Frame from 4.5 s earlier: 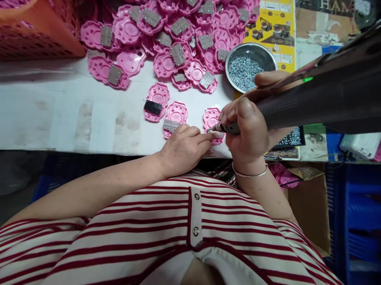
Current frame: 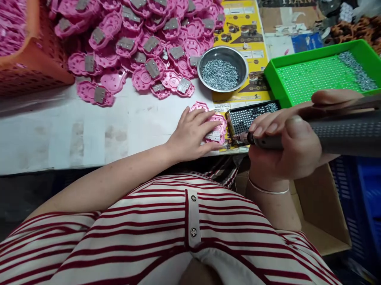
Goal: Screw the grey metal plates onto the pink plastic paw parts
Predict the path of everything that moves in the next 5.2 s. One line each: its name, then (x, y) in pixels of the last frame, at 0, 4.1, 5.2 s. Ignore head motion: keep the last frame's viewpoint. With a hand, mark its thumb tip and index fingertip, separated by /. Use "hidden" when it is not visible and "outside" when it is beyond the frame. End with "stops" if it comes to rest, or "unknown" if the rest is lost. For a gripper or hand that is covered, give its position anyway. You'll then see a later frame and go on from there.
left hand: (223, 148)/(219, 124) (220, 141)/(218, 134) (220, 139)/(219, 134)

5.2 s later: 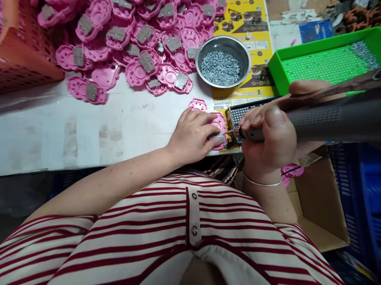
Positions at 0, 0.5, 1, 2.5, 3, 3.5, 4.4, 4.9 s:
left hand: (221, 138)/(219, 133) (223, 138)/(218, 135) (220, 138)/(220, 134) (223, 155)/(219, 131) (218, 147)/(218, 138) stops

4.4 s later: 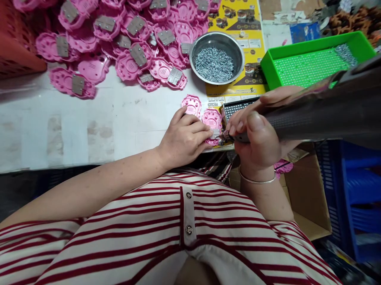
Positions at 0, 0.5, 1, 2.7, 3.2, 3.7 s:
left hand: (212, 141)/(213, 135) (212, 142)/(213, 135) (212, 144)/(212, 136) (211, 139)/(210, 131) (212, 138)/(209, 132) (218, 147)/(213, 123)

